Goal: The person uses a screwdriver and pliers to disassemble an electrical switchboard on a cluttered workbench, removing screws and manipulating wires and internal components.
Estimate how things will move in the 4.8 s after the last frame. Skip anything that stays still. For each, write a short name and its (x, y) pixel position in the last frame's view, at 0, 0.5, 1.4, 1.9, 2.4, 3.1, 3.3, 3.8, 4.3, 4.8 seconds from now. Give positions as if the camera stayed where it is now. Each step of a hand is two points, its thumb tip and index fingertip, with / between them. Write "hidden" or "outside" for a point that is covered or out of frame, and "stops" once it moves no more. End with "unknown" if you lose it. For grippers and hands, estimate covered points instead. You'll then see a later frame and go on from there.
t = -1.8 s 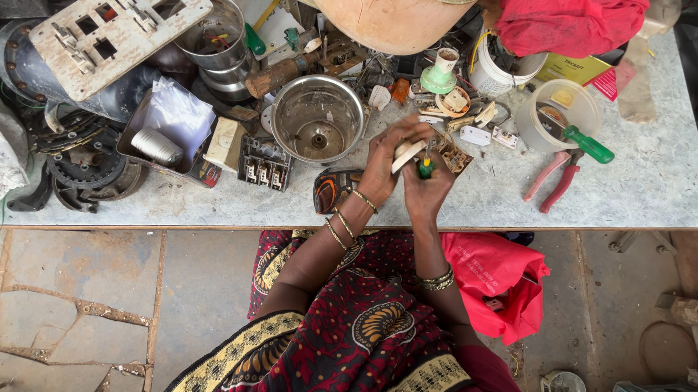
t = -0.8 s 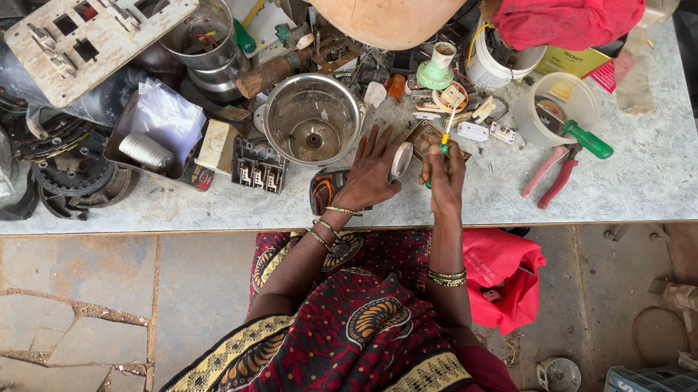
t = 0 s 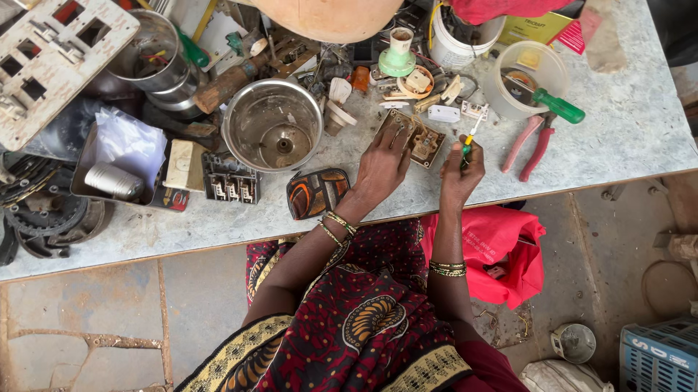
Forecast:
green screwdriver with yellow collar: (468, 140) (457, 141) (449, 131) (426, 132) (409, 177) (396, 170) (412, 177) (406, 189) (405, 190) (412, 184)
dirty beige rectangular switchboard: (413, 138) (402, 136) (397, 126) (387, 151) (382, 126) (366, 123) (355, 116) (354, 124) (356, 123) (363, 128)
left hand: (408, 153)/(405, 127) (376, 147)/(370, 116) (389, 134)/(383, 124) (390, 136)/(386, 134) (374, 115)/(380, 120) (357, 110)/(403, 113) (349, 110)/(393, 105) (354, 124)/(388, 117) (361, 126)/(392, 120) (375, 125)/(390, 129)
right hand: (461, 145)/(460, 143) (435, 145)/(446, 134) (429, 139)/(440, 126) (407, 143)/(411, 126) (416, 186)/(410, 170) (405, 177)/(399, 169) (419, 186)/(415, 174) (418, 197)/(409, 187) (414, 201)/(410, 186) (421, 193)/(417, 182)

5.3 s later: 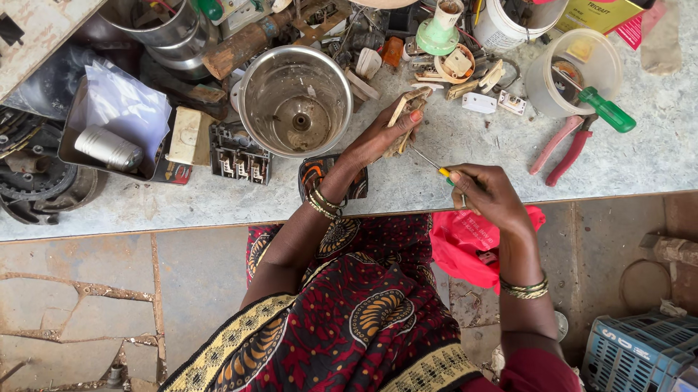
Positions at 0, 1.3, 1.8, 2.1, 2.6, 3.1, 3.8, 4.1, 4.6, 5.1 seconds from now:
green screwdriver with yellow collar: (444, 172) (459, 169) (427, 175) (440, 168) (437, 176) (433, 175) (434, 176) (433, 175) (440, 172) (442, 165)
left hand: (417, 112)/(419, 99) (373, 80)/(433, 91) (382, 86)/(425, 93) (392, 89)/(423, 97) (403, 96)/(420, 106) (407, 98)/(419, 106) (409, 100)/(419, 105) (413, 104)/(419, 103) (421, 112)/(418, 92) (418, 103)/(418, 106)
right hand: (454, 176)/(446, 168) (458, 187)/(460, 163) (431, 193)/(425, 171) (437, 188)/(439, 163) (437, 194)/(437, 171) (435, 193)/(433, 171) (436, 192)/(434, 173) (436, 191)/(434, 173) (450, 174)/(433, 173) (445, 176)/(441, 161)

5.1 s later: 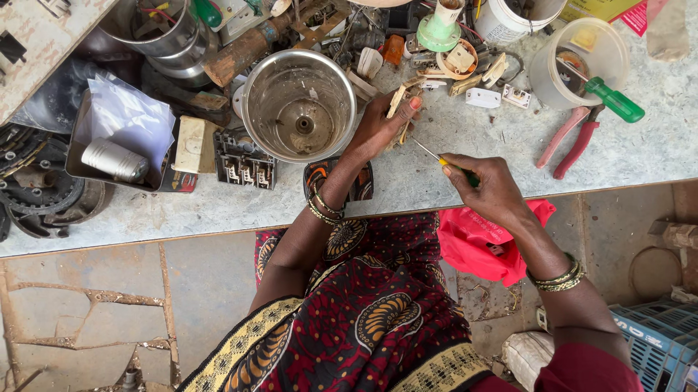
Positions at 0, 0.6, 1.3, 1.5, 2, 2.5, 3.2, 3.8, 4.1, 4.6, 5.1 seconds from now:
green screwdriver with yellow collar: (444, 162) (443, 157) (446, 157) (446, 156) (449, 154) (432, 136) (434, 132) (436, 130) (432, 133) (434, 138) (425, 141)
left hand: (417, 100)/(418, 103) (413, 98)/(414, 107) (417, 100)/(413, 99) (417, 100)/(414, 101) (417, 98)/(414, 102) (410, 90)/(411, 96) stops
right hand: (447, 173)/(443, 158) (444, 173)/(441, 152) (448, 167)/(446, 152) (449, 166)/(451, 145) (448, 165)/(458, 155) (415, 131)/(423, 133) (409, 136)/(417, 127) (409, 132)/(416, 129) (407, 133)/(412, 130) (409, 137)/(415, 129) (410, 139)/(414, 128)

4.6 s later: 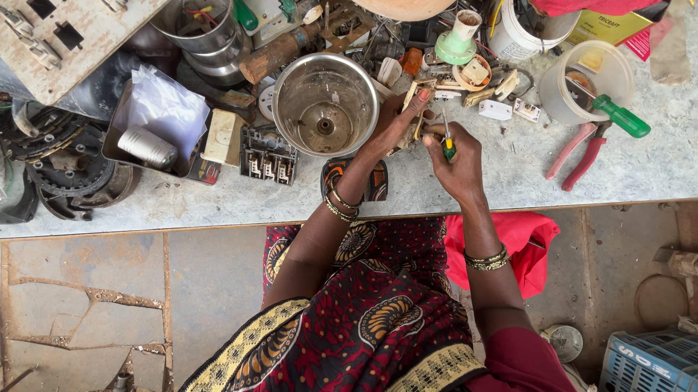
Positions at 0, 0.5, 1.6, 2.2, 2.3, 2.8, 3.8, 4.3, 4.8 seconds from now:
green screwdriver with yellow collar: (448, 143) (439, 145) (430, 146) (442, 136) (455, 128) (468, 135) (513, 108) (468, 160) (451, 161)
dirty beige rectangular switchboard: (412, 113) (413, 117) (416, 117) (411, 110) (411, 109) (436, 109) (412, 116) (419, 125) (420, 124)
left hand: (425, 95)/(427, 112) (423, 95)/(429, 118) (416, 90)/(428, 104) (415, 85)/(421, 91) (411, 82)/(428, 90) (452, 139)/(435, 76) (383, 82)/(437, 95) (393, 88)/(445, 102) (400, 101)/(442, 104)
right hand: (424, 141)/(430, 133) (425, 142)/(429, 132) (434, 150)/(428, 133) (425, 130)/(431, 125) (435, 127)/(441, 124) (450, 137)/(447, 132) (483, 103)/(492, 89) (473, 166)/(468, 138) (453, 174)/(451, 151)

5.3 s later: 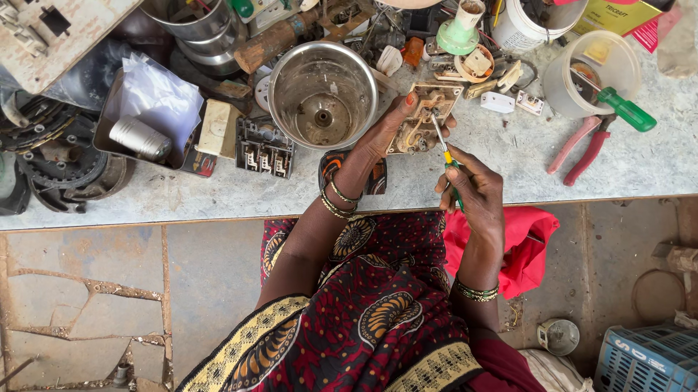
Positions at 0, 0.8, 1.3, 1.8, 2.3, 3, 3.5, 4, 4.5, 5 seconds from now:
green screwdriver with yellow collar: (448, 158) (455, 163) (469, 160) (468, 144) (464, 149) (470, 145) (467, 146) (460, 158) (440, 171) (449, 168)
left hand: (408, 96)/(446, 102) (417, 104)/(440, 118) (440, 126)/(441, 97) (432, 110)/(424, 90) (437, 115)/(432, 82) (422, 104)/(425, 107) (402, 82)/(438, 112) (394, 85)/(437, 109) (404, 97)/(431, 115) (420, 109)/(432, 118)
right hand: (449, 170)/(448, 147) (462, 173)/(455, 154) (478, 165)/(466, 154) (470, 162)/(465, 135) (455, 165)/(454, 166) (469, 160)/(469, 135) (481, 164)/(466, 139) (468, 166)/(458, 155) (449, 179)/(428, 170) (456, 178)/(445, 165)

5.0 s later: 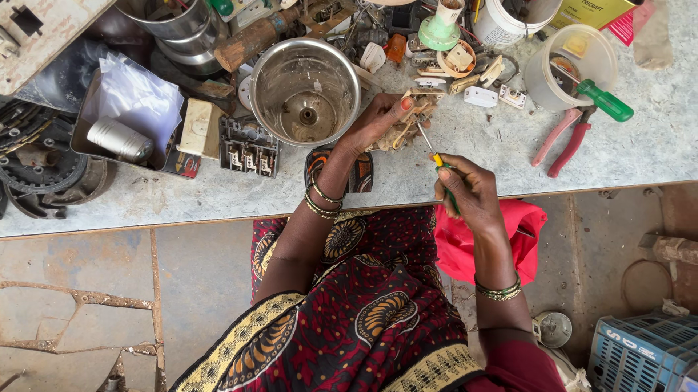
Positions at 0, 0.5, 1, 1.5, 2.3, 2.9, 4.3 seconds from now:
green screwdriver with yellow collar: (437, 160) (451, 149) (453, 141) (452, 142) (456, 132) (452, 132) (447, 130)
dirty beige rectangular switchboard: (407, 119) (411, 113) (410, 112) (410, 107) (410, 100) (405, 97) (399, 95)
left hand: (406, 103)/(420, 113) (417, 103)/(413, 112) (420, 99)/(416, 103) (422, 104)/(413, 89) (416, 96)/(413, 73) (417, 95)/(409, 72) (395, 88)/(400, 73)
right hand: (444, 170)/(433, 158) (459, 160)/(446, 152) (465, 161)/(457, 132) (450, 155)/(454, 167) (458, 144)/(462, 125) (460, 138)/(460, 128) (454, 135)/(454, 124)

